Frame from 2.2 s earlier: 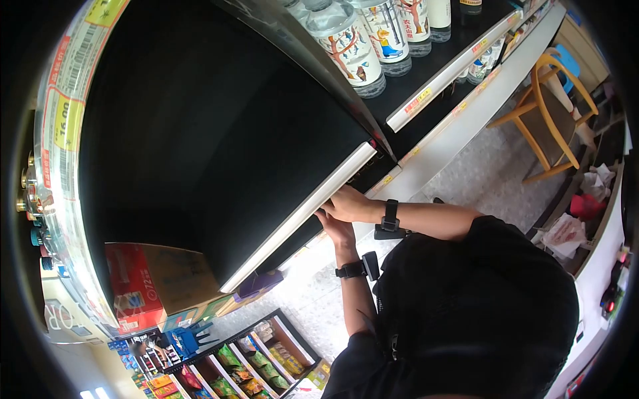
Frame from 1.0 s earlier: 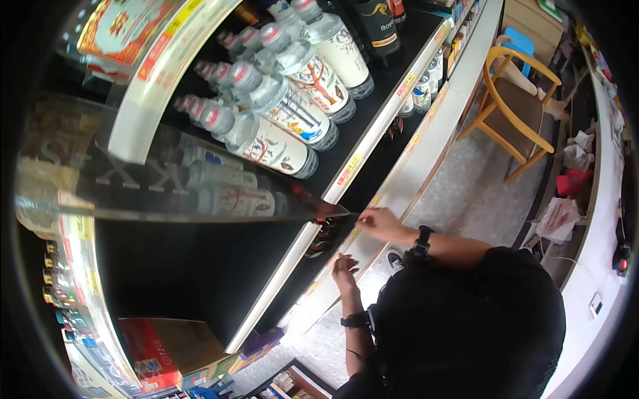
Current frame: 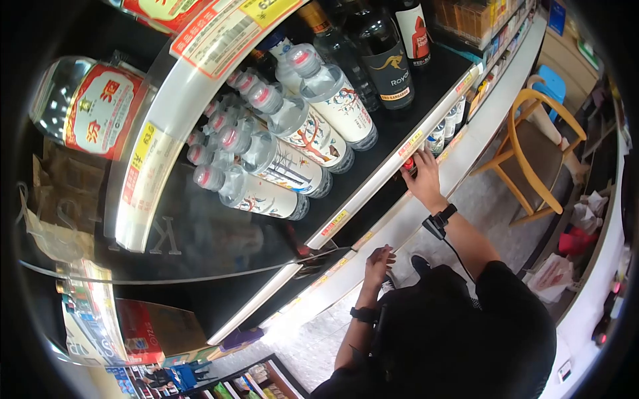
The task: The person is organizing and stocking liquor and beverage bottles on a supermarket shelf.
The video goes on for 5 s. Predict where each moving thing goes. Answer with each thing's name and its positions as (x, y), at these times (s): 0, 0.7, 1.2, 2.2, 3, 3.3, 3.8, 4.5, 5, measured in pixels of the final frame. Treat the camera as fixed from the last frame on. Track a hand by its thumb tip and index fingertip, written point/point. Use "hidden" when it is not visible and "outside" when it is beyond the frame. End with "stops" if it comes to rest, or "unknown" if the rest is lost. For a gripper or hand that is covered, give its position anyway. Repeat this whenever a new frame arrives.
small dark liquor bottle with red cap: (410, 167) (354, 278) (285, 307) (285, 290) (293, 281) hidden hidden hidden hidden
small dark liquor bottle with red cap: hidden hidden hidden hidden hidden hidden (398, 174) (400, 186) (369, 238)
left hand: (386, 245)/(392, 248) (331, 272)/(348, 268) (271, 304)/(281, 293) (265, 289)/(280, 278) (274, 272)/(281, 268) (299, 290)/(315, 295) (370, 234)/(387, 241) (362, 222)/(391, 223) (356, 242)/(367, 243)
right hand: (404, 166)/(411, 157) (344, 293)/(341, 281) (277, 316)/(269, 308) (280, 298)/(286, 279) (284, 293)/(288, 279) (350, 277)/(348, 269) (388, 178)/(397, 157) (388, 183)/(393, 174) (377, 248)/(372, 228)

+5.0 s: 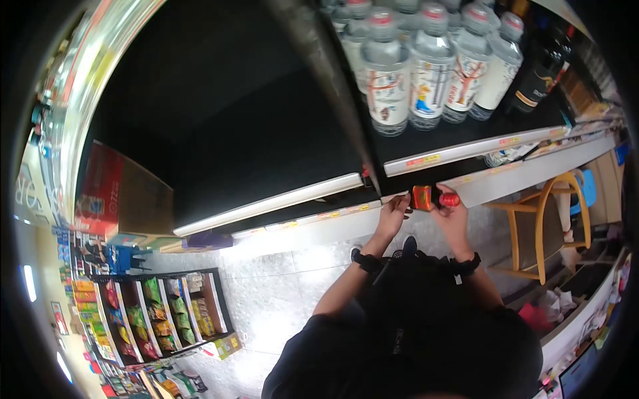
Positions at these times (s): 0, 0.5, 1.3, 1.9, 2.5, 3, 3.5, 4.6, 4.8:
small dark liquor bottle with red cap: (431, 199) (335, 230) (309, 203) (314, 201) (323, 201) hidden hidden hidden hidden
small dark liquor bottle with red cap: hidden hidden hidden hidden hidden (482, 151) hidden (411, 228) (357, 238)
left hand: (407, 196)/(409, 204) (324, 215)/(335, 222) (303, 192)/(315, 190) (304, 186)/(318, 185) (320, 208)/(324, 219) (421, 212)/(420, 213) (449, 197)/(442, 202) (390, 208)/(387, 204) (337, 221)/(341, 219)
right hand: (430, 212)/(435, 191) (332, 242)/(326, 223) (306, 207)/(309, 202) (308, 213)/(314, 196) (378, 213)/(379, 208) (478, 154)/(489, 142) (478, 149)/(479, 148) (410, 240)/(410, 225) (354, 248)/(350, 235)

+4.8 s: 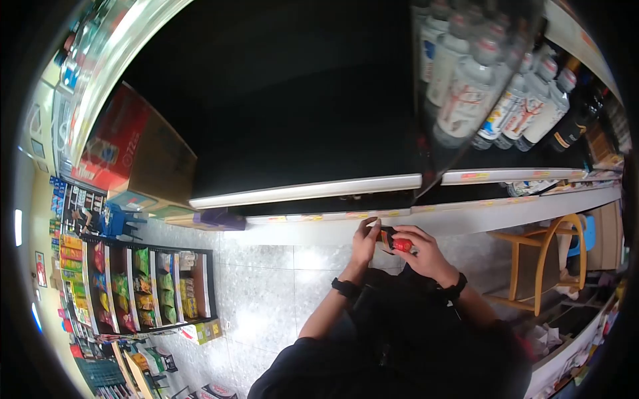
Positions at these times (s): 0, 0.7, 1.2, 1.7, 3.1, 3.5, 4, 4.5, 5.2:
small dark liquor bottle with red cap: (393, 240) (323, 196) (326, 198) (331, 197) hidden hidden hidden hidden hidden
left hand: (372, 221)/(374, 219) (305, 192)/(327, 190) (308, 189)/(330, 188) (324, 182)/(338, 184) (452, 220)/(448, 225) (463, 218)/(457, 224) (467, 215)/(462, 222) (462, 217)/(458, 223) (435, 218)/(435, 220)
right hand: (395, 249)/(393, 235) (320, 194)/(322, 189) (325, 206)/(333, 196) (327, 208)/(339, 191) (490, 166)/(498, 160) (488, 178)/(499, 171) (499, 166)/(502, 166) (501, 174)/(508, 173) (479, 217)/(488, 209)

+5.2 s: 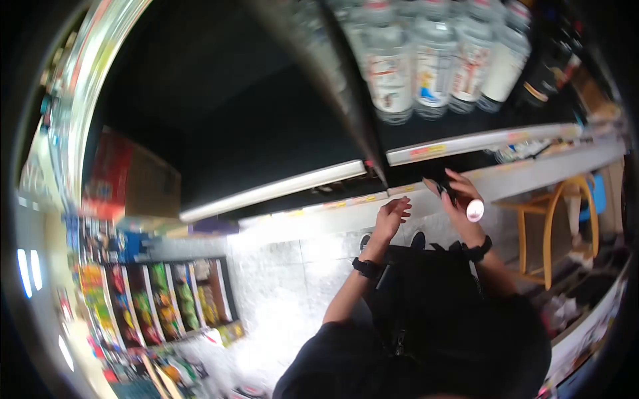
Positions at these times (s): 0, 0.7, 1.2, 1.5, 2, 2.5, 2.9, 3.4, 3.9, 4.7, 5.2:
flat glass liquor bottle with wide dark red cap: (457, 199) (308, 236) (283, 216) (273, 199) hidden hidden hidden hidden hidden hidden hidden
left hand: (403, 200)/(407, 201) (303, 221)/(311, 215) (264, 213)/(282, 202) (273, 201)/(279, 190) (295, 199)/(293, 186) (296, 194)/(293, 183) (294, 188)/(294, 177) (299, 209)/(301, 218) (403, 207)/(397, 215) (433, 201)/(430, 203) (431, 203)/(428, 205)
right hand: (444, 195)/(451, 185) (310, 242)/(304, 232) (265, 218)/(261, 210) (261, 200)/(263, 189) (267, 183)/(271, 185) (271, 190)/(275, 189) (274, 197)/(282, 191) (324, 231)/(326, 217) (454, 148)/(467, 137) (448, 139)/(450, 137) (451, 143)/(455, 142)

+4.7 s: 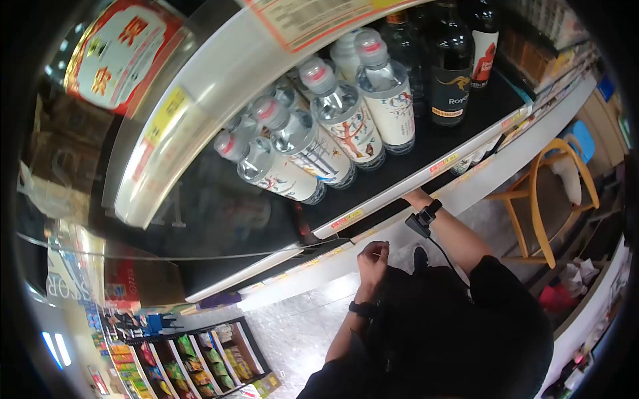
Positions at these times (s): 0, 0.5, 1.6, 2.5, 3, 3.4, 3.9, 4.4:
flat glass liquor bottle with wide dark red cap: hidden hidden (344, 286) (257, 278) (259, 274) (259, 276) (278, 269) (273, 270)
left hand: (387, 244)/(385, 245) (384, 247)/(384, 248) (322, 276)/(328, 274) (261, 275)/(257, 267) (267, 270)/(258, 263) (263, 269)/(262, 265) (267, 260)/(267, 258) (268, 265)/(248, 260)
right hand: (387, 180)/(390, 177) (393, 181)/(396, 179) (330, 304)/(321, 294) (243, 277)/(243, 272) (248, 267)/(251, 264) (246, 278)/(247, 273) (267, 270)/(269, 261) (279, 279)/(282, 266)

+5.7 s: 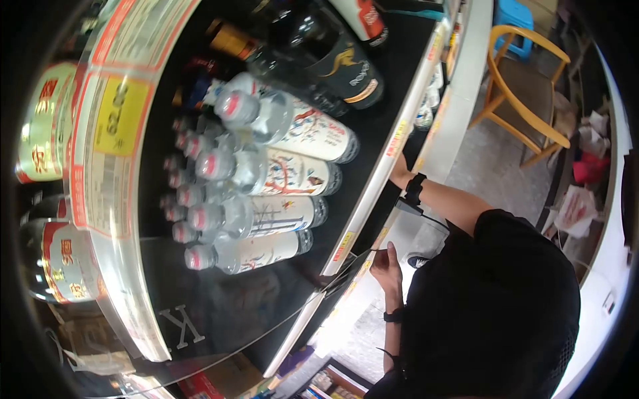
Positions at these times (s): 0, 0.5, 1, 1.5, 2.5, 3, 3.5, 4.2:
small dark liquor bottle with red cap: hidden hidden hidden (395, 204) (353, 283) (350, 273) (347, 267) (345, 260)
left hand: (392, 243)/(394, 254) (392, 241)/(395, 246) (386, 238)/(389, 242) (378, 256)/(379, 256) (360, 276)/(347, 270) (360, 266)/(351, 265) (359, 268)/(357, 267) (394, 256)/(391, 259)
right hand: (377, 153)/(381, 146) (385, 161)/(388, 158) (379, 169)/(383, 165) (395, 198)/(396, 186) (355, 287)/(345, 286) (354, 277)/(349, 265) (370, 278)/(363, 272) (374, 200)/(372, 172)

